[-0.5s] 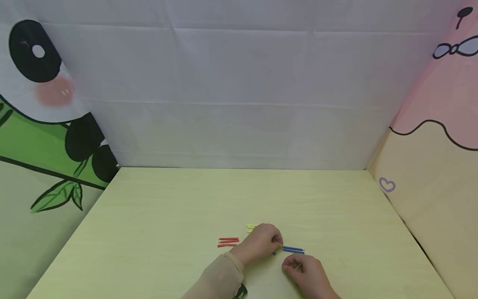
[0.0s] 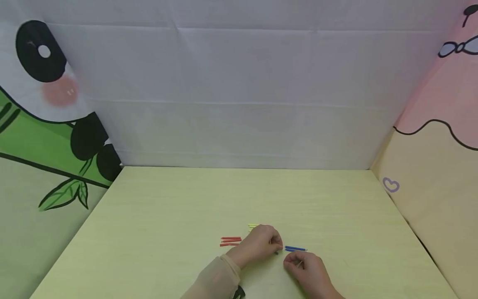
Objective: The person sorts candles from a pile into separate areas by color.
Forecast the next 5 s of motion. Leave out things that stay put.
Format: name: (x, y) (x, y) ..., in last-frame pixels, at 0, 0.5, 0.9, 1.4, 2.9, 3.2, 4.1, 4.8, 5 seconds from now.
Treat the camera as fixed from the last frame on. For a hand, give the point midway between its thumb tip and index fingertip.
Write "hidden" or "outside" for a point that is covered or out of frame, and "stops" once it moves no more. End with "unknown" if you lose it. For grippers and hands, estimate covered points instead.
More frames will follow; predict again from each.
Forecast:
blue candle: hidden (272, 250) (272, 250) (272, 250) (252, 270) (252, 271) (257, 266) (254, 275) (255, 277)
left hand: (274, 247) (269, 250) (265, 253) (260, 256) (242, 287) (242, 288) (248, 279) (244, 279) (243, 277)
right hand: (277, 263) (276, 260) (275, 258) (275, 256) (258, 274) (257, 274) (264, 266) (262, 275) (264, 278)

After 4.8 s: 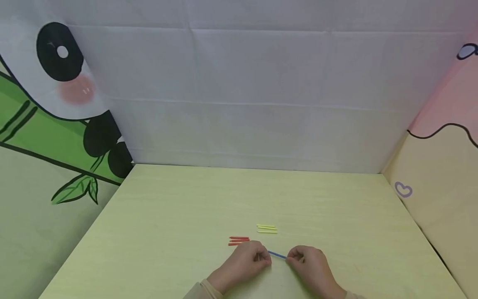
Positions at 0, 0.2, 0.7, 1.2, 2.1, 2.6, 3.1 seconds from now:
blue candle: (277, 254) (279, 255) (284, 259) (292, 259) (304, 257) (308, 255) (308, 254)
right hand: (280, 258) (282, 260) (288, 262) (296, 262) (307, 257) stops

